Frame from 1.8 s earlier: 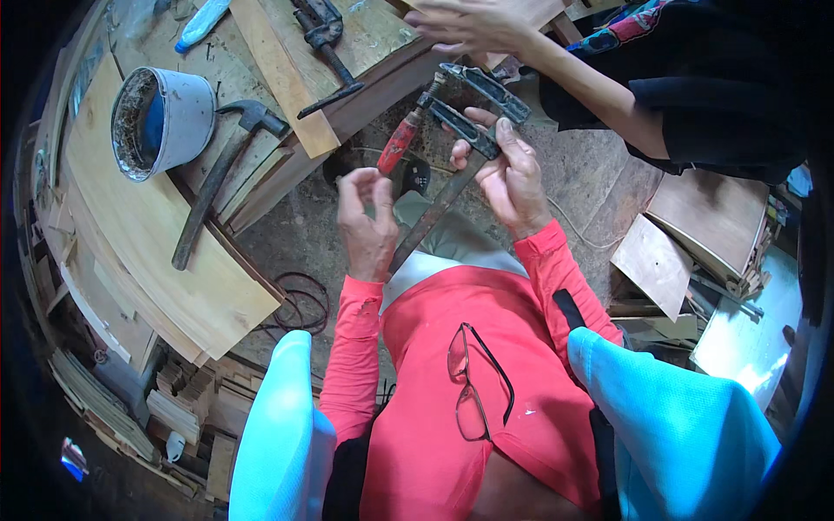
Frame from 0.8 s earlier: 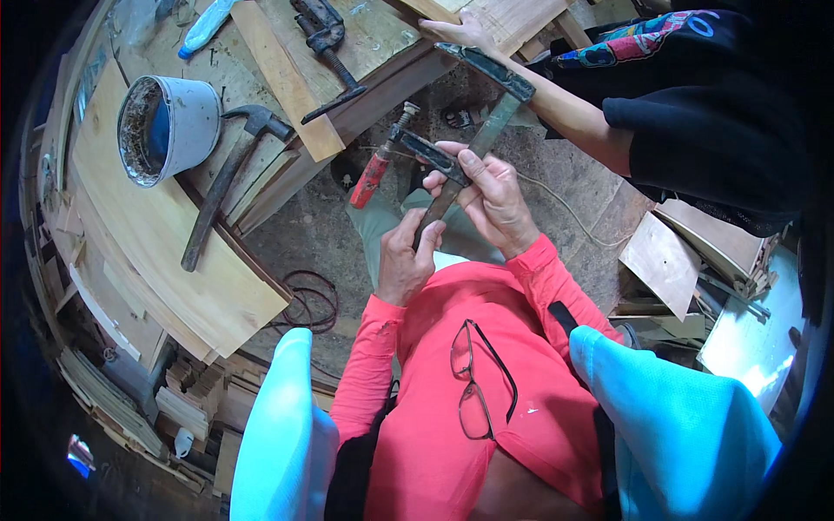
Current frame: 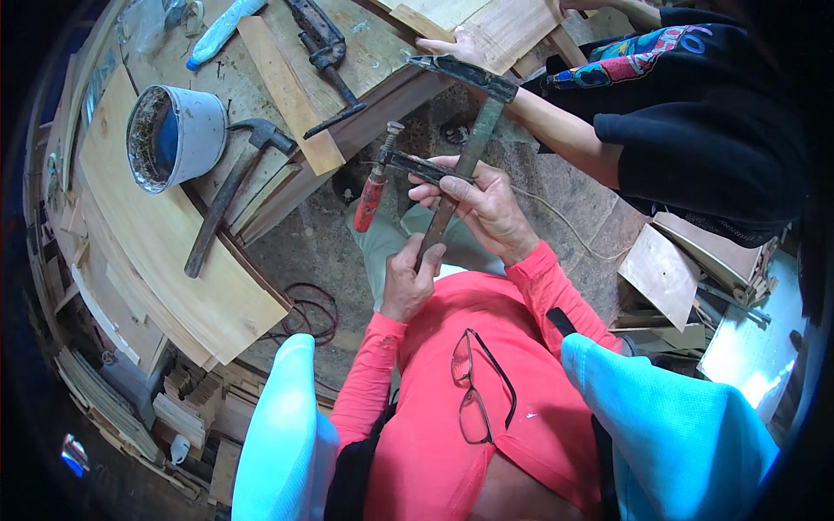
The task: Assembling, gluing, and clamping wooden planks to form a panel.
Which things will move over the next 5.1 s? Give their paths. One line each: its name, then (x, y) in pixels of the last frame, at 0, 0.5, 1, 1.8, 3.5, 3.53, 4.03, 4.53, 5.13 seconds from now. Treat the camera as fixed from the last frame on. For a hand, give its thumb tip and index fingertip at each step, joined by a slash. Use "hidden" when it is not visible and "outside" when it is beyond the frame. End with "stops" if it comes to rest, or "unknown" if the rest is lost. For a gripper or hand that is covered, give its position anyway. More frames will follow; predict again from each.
metal F-clamp with red handle: (463, 159) (464, 153) (465, 147) (471, 133) (474, 124) (473, 124) (471, 123) (480, 119) (480, 105)
left hand: (441, 248)/(434, 248) (429, 252)/(422, 259) (427, 240)/(423, 239) (390, 141)/(401, 135) (406, 115)/(435, 111) (401, 115)/(431, 110) (394, 122)/(430, 124) (439, 174)/(446, 162) (442, 168)/(446, 152)
right hand: (448, 178)/(430, 160) (463, 153)/(443, 132) (469, 144)/(451, 124) (474, 134)/(465, 116) (466, 124)/(467, 108) (465, 123)/(466, 106) (466, 124)/(467, 111) (474, 121)/(473, 106) (479, 102)/(471, 89)

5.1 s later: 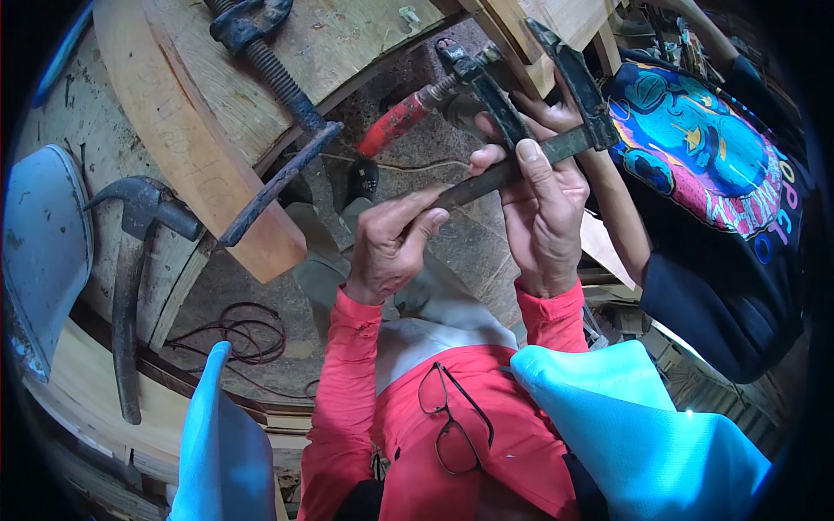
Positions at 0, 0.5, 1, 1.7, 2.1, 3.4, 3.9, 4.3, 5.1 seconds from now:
metal F-clamp with red handle: (516, 133) (502, 126) (497, 115) (492, 110) (485, 115) (517, 153) (490, 132) (482, 122) (487, 108)
left hand: (438, 214)/(443, 189) (443, 194)/(447, 173) (441, 142)/(446, 127) (402, 90)/(412, 87) (394, 87)/(404, 67) (463, 213)/(470, 174) (370, 103)/(396, 91) (399, 81)/(412, 76) (408, 66)/(432, 65)
right hand: (535, 143)/(513, 110) (517, 130)/(501, 92) (499, 123)/(497, 86) (489, 115)/(491, 83) (482, 120)/(489, 86) (538, 167)/(519, 132) (499, 146)/(493, 115) (487, 129)/(491, 100) (484, 114)/(483, 90)

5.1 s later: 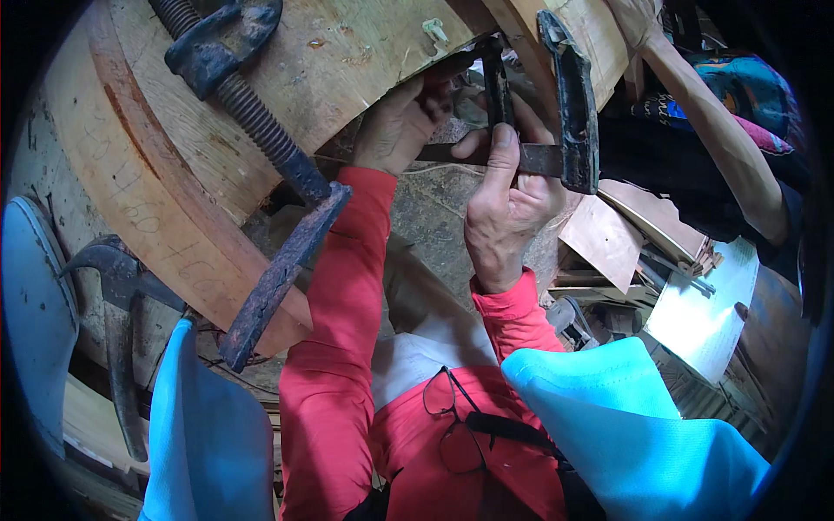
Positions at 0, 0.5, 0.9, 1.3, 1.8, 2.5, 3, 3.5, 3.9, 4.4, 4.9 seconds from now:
left hand: (408, 69)/(435, 66) (400, 68)/(426, 63) (403, 72)/(434, 66) (396, 82)/(433, 68) (410, 67)/(438, 58) (433, 90)/(432, 68) (415, 94)/(423, 72) (439, 92)/(441, 60) (426, 89)/(436, 64) (424, 97)/(439, 70) (422, 95)/(437, 80)

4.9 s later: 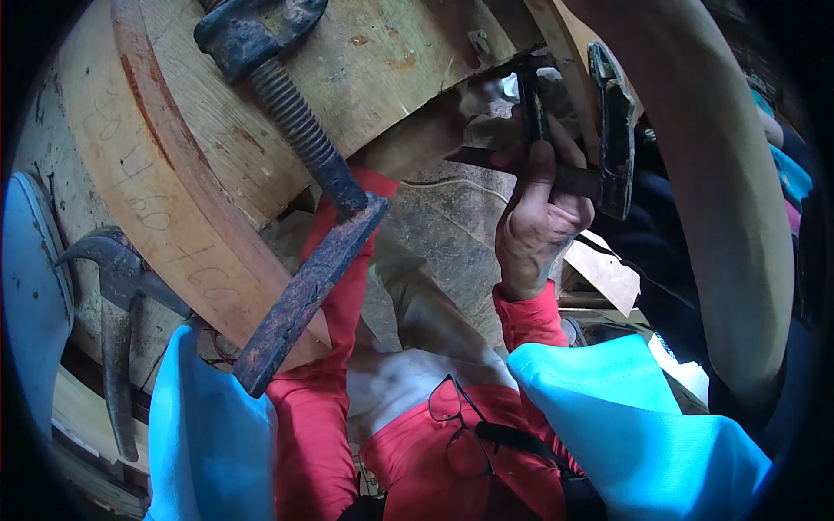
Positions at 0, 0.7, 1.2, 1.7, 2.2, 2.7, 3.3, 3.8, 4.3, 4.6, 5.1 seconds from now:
metal F-clamp with red handle: (537, 133) (538, 133) (531, 132) (533, 130) (530, 129) (524, 128) (525, 125) (523, 122) (520, 123) (528, 126) (528, 127)
left hand: (449, 110)/(465, 96) (469, 104)/(472, 87) (463, 100)/(465, 79) (439, 95)/(470, 77) (465, 113)/(467, 74) (465, 94)/(464, 76) (472, 103)/(480, 78) (452, 103)/(469, 85) (437, 98)/(444, 74) (469, 93)/(461, 80) (467, 95)/(466, 77)
right hand: (540, 148)/(538, 120) (545, 146)/(542, 117) (536, 146)/(532, 117) (535, 145)/(534, 114) (531, 143)/(536, 115) (527, 143)/(523, 117) (524, 141)/(529, 114) (520, 134)/(526, 109) (516, 136)/(520, 108) (528, 139)/(529, 112) (529, 141)/(536, 115)

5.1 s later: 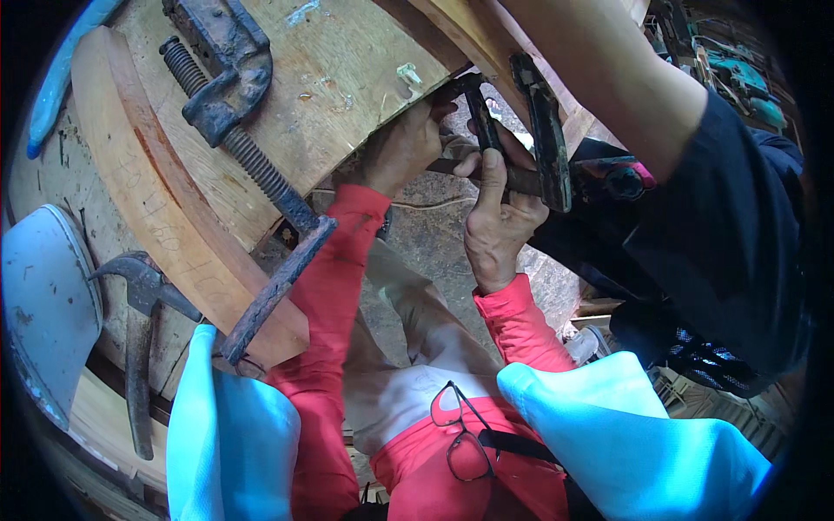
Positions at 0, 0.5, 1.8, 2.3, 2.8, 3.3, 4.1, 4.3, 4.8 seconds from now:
metal F-clamp with red handle: (490, 141) (462, 143) (491, 148) (481, 142) (608, 135) stops
left hand: (438, 116)/(436, 99) (412, 124)/(411, 115) (402, 125)/(398, 113) (393, 129)/(392, 115) (392, 343)/(388, 323) (363, 127)/(390, 54) outside outside outside
right hand: (490, 154)/(495, 128) (467, 157)/(469, 133) (456, 168)/(455, 150) (461, 160)/(456, 154) (534, 200)/(537, 175) (603, 168)/(626, 123) (572, 21)/outside (574, 17)/outside (575, 10)/outside

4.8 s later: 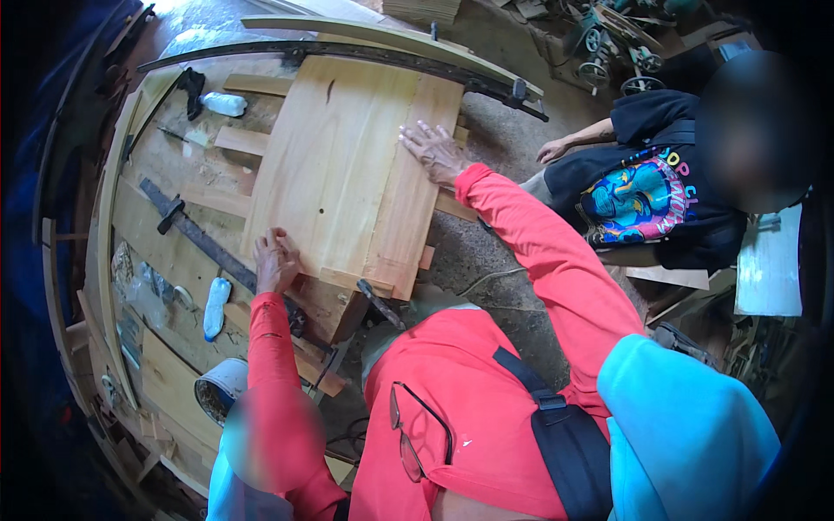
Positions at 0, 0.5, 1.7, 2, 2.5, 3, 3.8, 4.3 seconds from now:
left hand: (293, 253)/(281, 231) (292, 249)/(279, 230) (272, 256)/(265, 258) (268, 262)/(265, 266) (308, 267)/(286, 236) (315, 267)/(293, 234) (401, 326)/(385, 304) (388, 319)/(383, 311)
right hand: (429, 157)/(402, 134) (421, 167)/(398, 140) (435, 37)/(429, 39) (472, 75)/(469, 65) (444, 186)/(425, 166) (424, 189)/(400, 172) (453, 235)/(449, 232) (454, 232)/(446, 229)

